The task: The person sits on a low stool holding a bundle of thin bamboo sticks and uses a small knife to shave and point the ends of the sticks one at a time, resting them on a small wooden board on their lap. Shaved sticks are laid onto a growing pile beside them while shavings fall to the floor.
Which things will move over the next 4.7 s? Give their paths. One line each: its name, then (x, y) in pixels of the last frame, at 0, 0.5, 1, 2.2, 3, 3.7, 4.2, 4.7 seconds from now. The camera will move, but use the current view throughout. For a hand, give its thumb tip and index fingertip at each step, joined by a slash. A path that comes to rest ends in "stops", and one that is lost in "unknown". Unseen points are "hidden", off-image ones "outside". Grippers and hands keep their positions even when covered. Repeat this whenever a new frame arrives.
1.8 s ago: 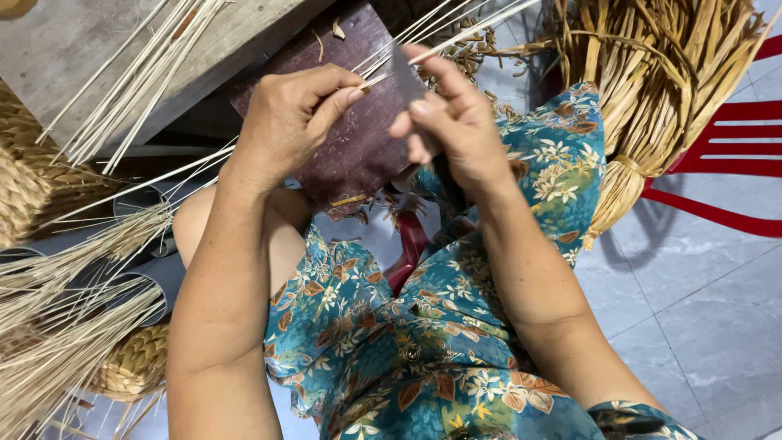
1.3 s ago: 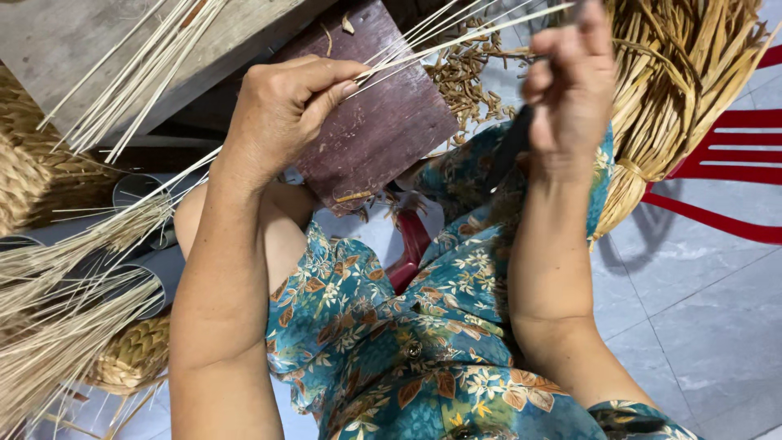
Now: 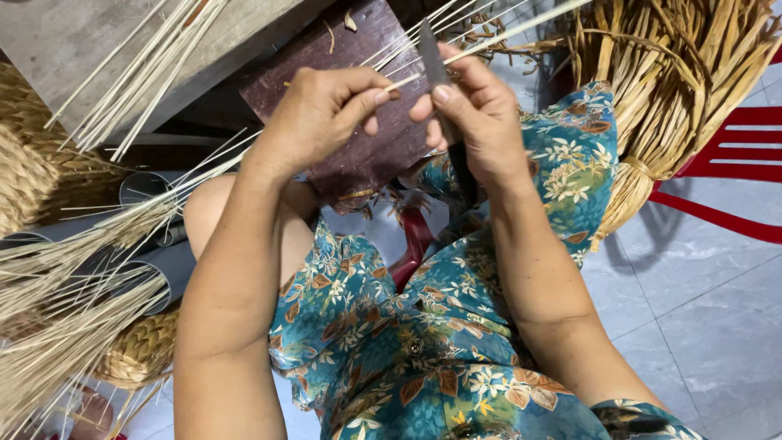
small black-handled knife: (447, 112) (434, 117) (523, 84) (487, 102) (512, 91) (455, 110) (537, 76) (480, 96)
long pale bamboo stick: (401, 83) (399, 75) (436, 56) (454, 57) (430, 60) (442, 56) (468, 45) (473, 43)
left hand: (380, 93)/(388, 89) (376, 90)/(382, 88) (356, 89)/(363, 87) (370, 89)/(375, 87) (366, 89)/(369, 89) (376, 87)/(378, 87) (364, 88)/(367, 90) (356, 87)/(360, 86)
right hand: (455, 83)/(454, 41) (438, 86)/(435, 54) (527, 51)/(540, 1) (491, 65)/(494, 21) (515, 47)/(514, 22) (451, 81)/(452, 41) (538, 40)/outside (477, 66)/(477, 33)

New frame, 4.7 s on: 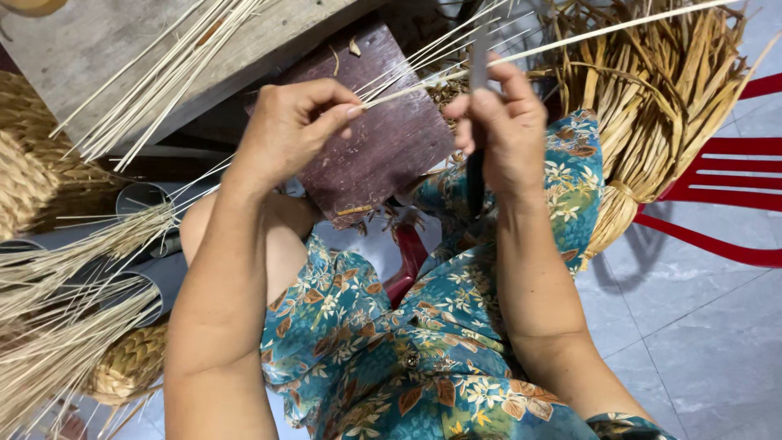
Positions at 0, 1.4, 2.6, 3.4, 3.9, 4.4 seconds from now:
small black-handled knife: (477, 120) (441, 139) (420, 139) (423, 136) (508, 109) (599, 99)
long pale bamboo stick: (470, 71) (468, 77) (445, 82) (438, 77) (351, 95) (318, 64)
left hand: (360, 107)/(363, 107) (377, 106)/(376, 110) (380, 105)/(382, 82) (382, 108)/(386, 102) (323, 109)/(331, 107) (316, 71)/(317, 65)
right hand: (474, 92)/(474, 62) (440, 110)/(435, 83) (418, 116)/(415, 86) (424, 113)/(420, 79) (513, 77)/(519, 44) (640, 63)/(649, 39)

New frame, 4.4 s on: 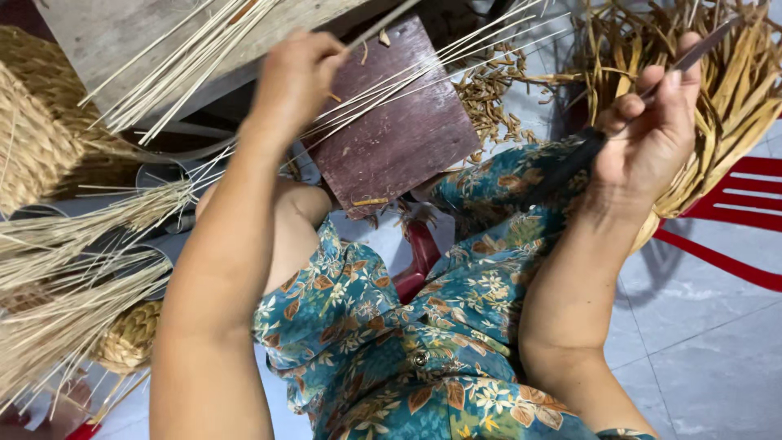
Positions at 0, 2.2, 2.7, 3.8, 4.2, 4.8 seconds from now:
small black-handled knife: (629, 108) (501, 119) (447, 125) (572, 115) (533, 128) (525, 115)
thin flexible bamboo strip: hidden hidden (481, 87) (462, 82) (437, 81) (469, 66)
right hand: (676, 73)/(688, 49) (503, 90)/(498, 66) (442, 107)/(445, 56) (604, 70)/(607, 51) (542, 88)/(558, 40) (528, 84)/(536, 47)

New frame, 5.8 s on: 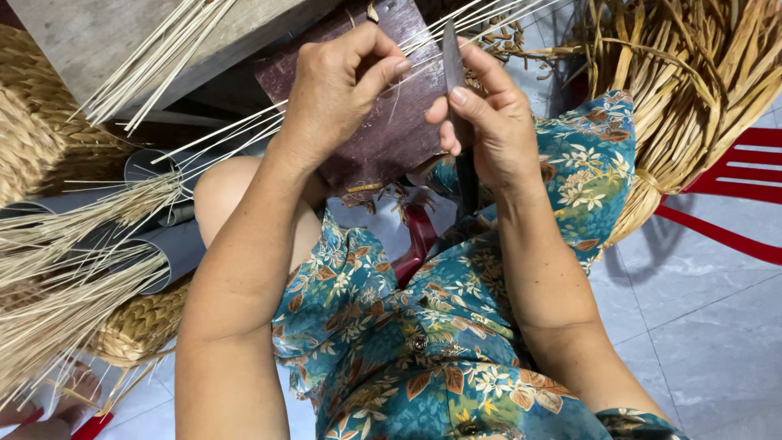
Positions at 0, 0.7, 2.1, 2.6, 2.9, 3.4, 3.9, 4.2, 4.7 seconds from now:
small black-handled knife: (459, 116) (514, 100) (554, 90) (451, 121) (484, 107) (461, 115) (544, 98) (585, 96) (489, 109)
thin flexible bamboo strip: (425, 62) (454, 46) (490, 31) (427, 99) (432, 72) (423, 77) (439, 53) (430, 64) (410, 68)
left hand: (404, 61)/(395, 59) (247, 21)/(240, 0) (310, 56)/(309, 39) (411, 108)/(415, 97) (393, 95)/(395, 97) (383, 99)/(390, 93) (335, 98)/(343, 103) (327, 101)/(335, 107) (344, 94)/(352, 102)
right hand: (456, 90)/(456, 40) (519, 63)/(535, 11) (574, 41)/(588, 3) (448, 92)/(442, 51) (486, 73)/(488, 33) (464, 87)/(465, 37) (562, 61)/(586, 12) (630, 49)/(659, 17) (495, 83)/(509, 27)

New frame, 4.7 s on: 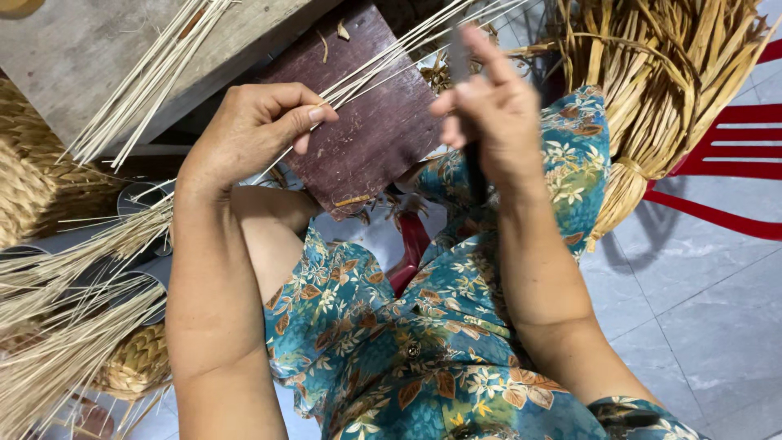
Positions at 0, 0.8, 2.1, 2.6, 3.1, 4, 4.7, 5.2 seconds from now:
small black-handled knife: (467, 112) (601, 82) (472, 122) (460, 131) (584, 87) (497, 102) (612, 78) (446, 130)
thin flexible bamboo strip: (385, 81) (415, 77) (454, 92) (424, 89) (439, 104) (416, 103) (454, 95) (450, 80)
left hand: (322, 112)/(331, 119) (301, 121)/(313, 125) (442, 100)/(438, 104) (419, 92)/(420, 96) (423, 105)/(423, 109) (396, 109)/(393, 110) (401, 113)/(408, 104) (387, 100)/(391, 98)
right hand: (468, 87)/(477, 32) (636, 35)/(655, 9) (471, 109)/(467, 69) (450, 127)/(502, 57) (589, 65)/(644, 15) (509, 86)/(526, 42) (633, 39)/(651, 10) (445, 104)/(442, 71)

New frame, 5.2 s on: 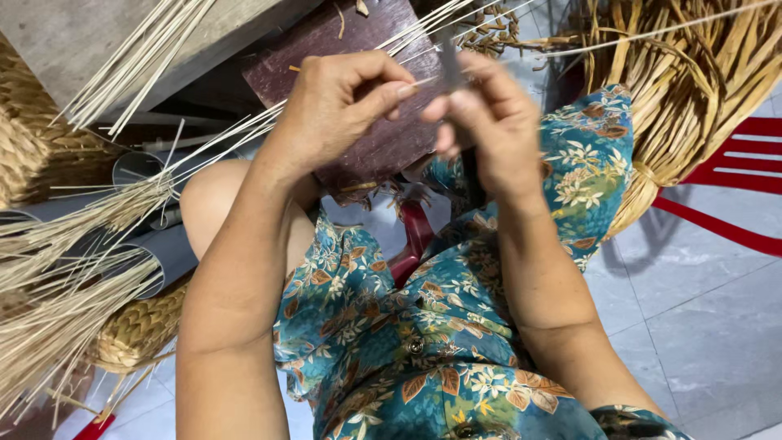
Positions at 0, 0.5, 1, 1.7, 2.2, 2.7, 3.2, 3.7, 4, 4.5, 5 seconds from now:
small black-handled knife: (461, 122) (507, 104) (508, 103) (505, 104) (469, 129) (463, 128) (468, 121) (512, 102) (559, 93) (584, 97) (623, 91)
thin flexible bamboo strip: (470, 70) (446, 67) (437, 71) (469, 48) (369, 97) (418, 84) (434, 86) (426, 94) (416, 95) (415, 104) (386, 95)
left hand: (403, 86)/(407, 84) (398, 86)/(399, 88) (391, 87)/(394, 90) (437, 71)/(454, 48) (383, 47)/(397, 25) (420, 90)/(425, 68) (429, 103)/(436, 68) (417, 105)/(432, 75) (410, 104)/(421, 87) (407, 114)/(416, 100) (395, 90)/(410, 82)
right hand: (463, 95)/(462, 58) (511, 71)/(518, 37) (509, 75)/(514, 41) (527, 62)/(532, 26) (462, 124)/(452, 80) (451, 111)/(453, 52) (459, 98)/(460, 53) (517, 66)/(524, 33) (576, 51)/(583, 29) (617, 40)/(621, 27) (693, 35)/(695, 17)

